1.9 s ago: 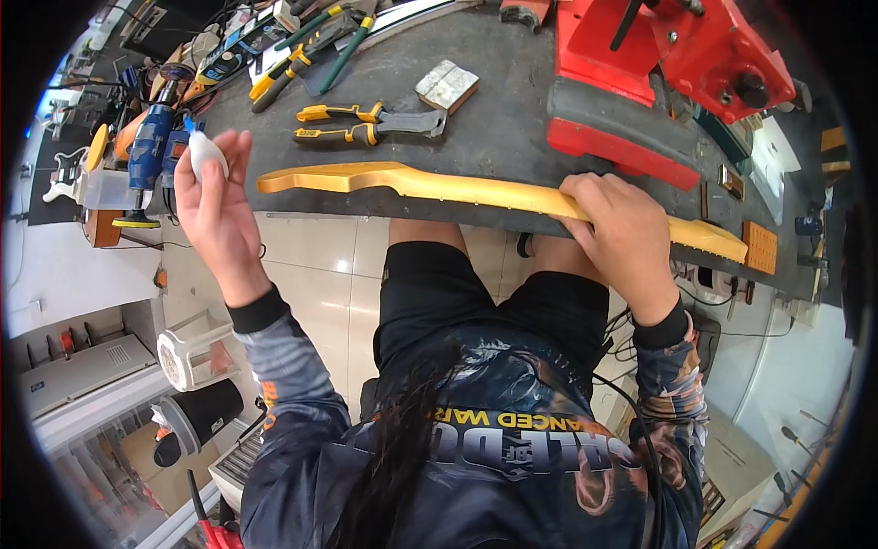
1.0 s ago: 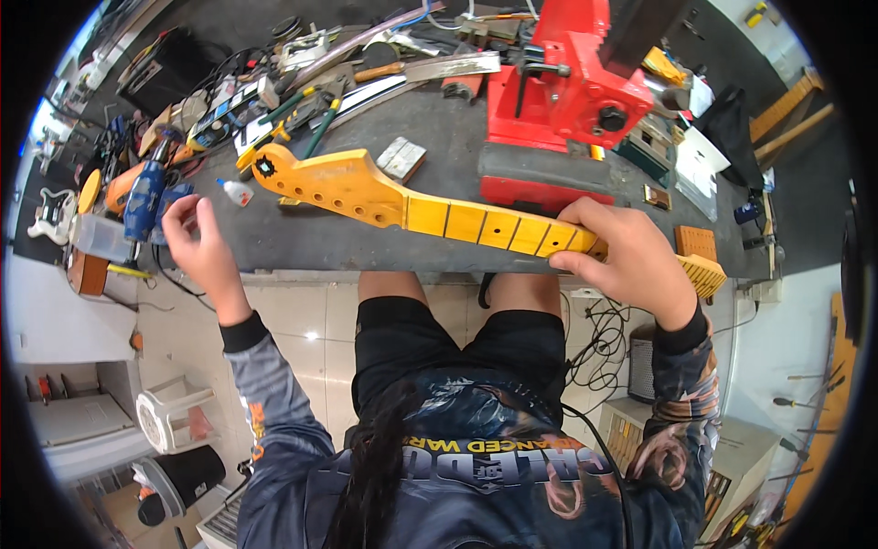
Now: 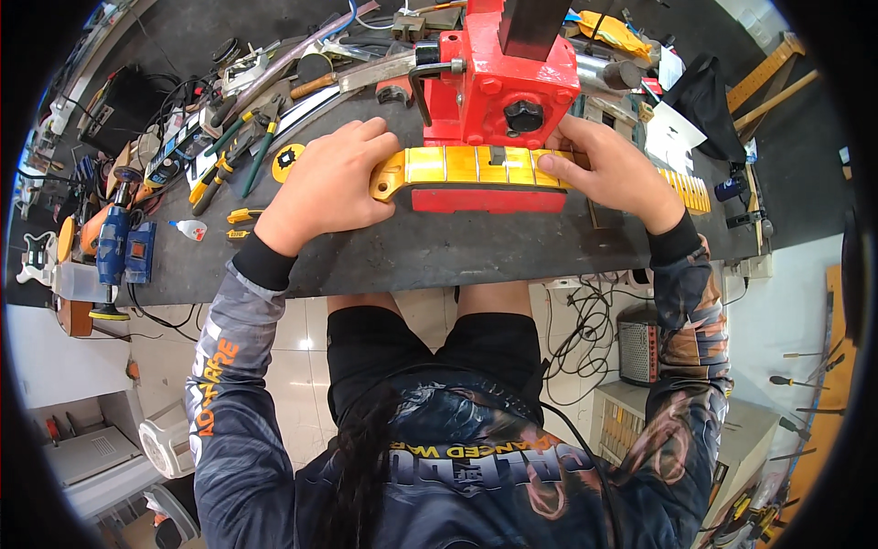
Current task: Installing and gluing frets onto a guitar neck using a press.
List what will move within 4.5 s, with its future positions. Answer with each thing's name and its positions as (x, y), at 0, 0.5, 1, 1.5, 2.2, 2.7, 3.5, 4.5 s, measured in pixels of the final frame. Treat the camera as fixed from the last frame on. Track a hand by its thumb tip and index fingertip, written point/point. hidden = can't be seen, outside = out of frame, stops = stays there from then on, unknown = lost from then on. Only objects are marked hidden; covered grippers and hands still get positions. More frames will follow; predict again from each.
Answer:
steel press lever with brown grip: (650, 92) (650, 92) (627, 76) (729, 42) (679, 268) (624, 271) (582, 239) (565, 215)
left hand: (380, 196)/(384, 157) (394, 194)/(395, 158) stops
right hand: (543, 164)/(561, 149) (541, 209)/(543, 150) (590, 27)/(556, 35) unknown

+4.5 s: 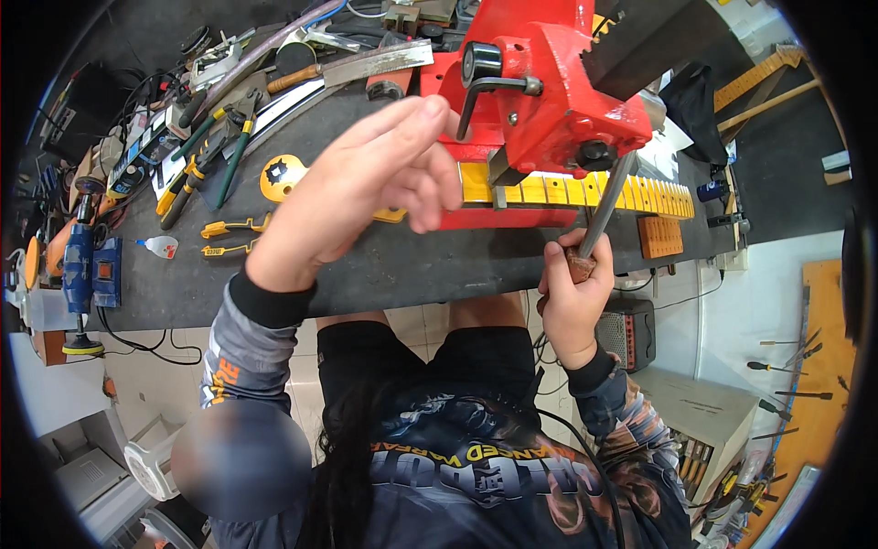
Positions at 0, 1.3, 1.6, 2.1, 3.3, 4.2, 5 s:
large black hex key: (469, 104) (571, 34) (547, 82) (544, 85) (500, 142) stops
left hand: (441, 116)/(459, 135) (647, 51)/(560, 51) (587, 306)/(515, 201) (548, 288)/(504, 206) outside (180, 514)/(226, 532) outside
right hand: (548, 246)/(560, 245) (545, 244)/(557, 247) (544, 245)/(556, 249) (539, 248)/(554, 249) (489, 351)/(492, 329) (475, 365)/(464, 347) (476, 362)/(465, 348)

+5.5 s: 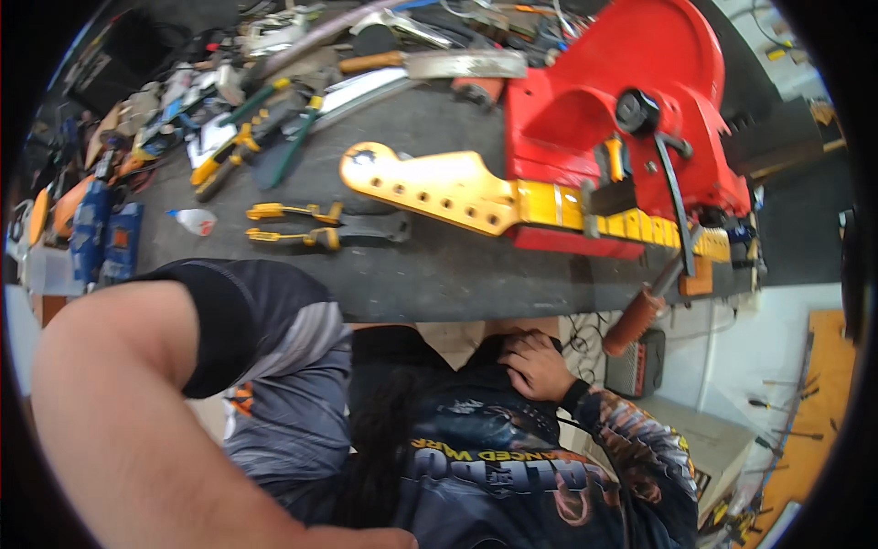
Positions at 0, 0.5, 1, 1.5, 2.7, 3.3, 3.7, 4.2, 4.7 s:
left hand: outside (516, 396)/(519, 383) (508, 387)/(511, 381) (492, 390)/(496, 387) (489, 383)/(490, 379) (491, 381)/(491, 374) stops
right hand: (513, 375)/(504, 362) (508, 379)/(499, 356) (520, 386)/(512, 361) (519, 391)/(511, 364) (515, 399)/(507, 361) (512, 395)/(502, 360) (514, 396)/(505, 362) (515, 394)/(502, 362) (513, 389)/(501, 360)

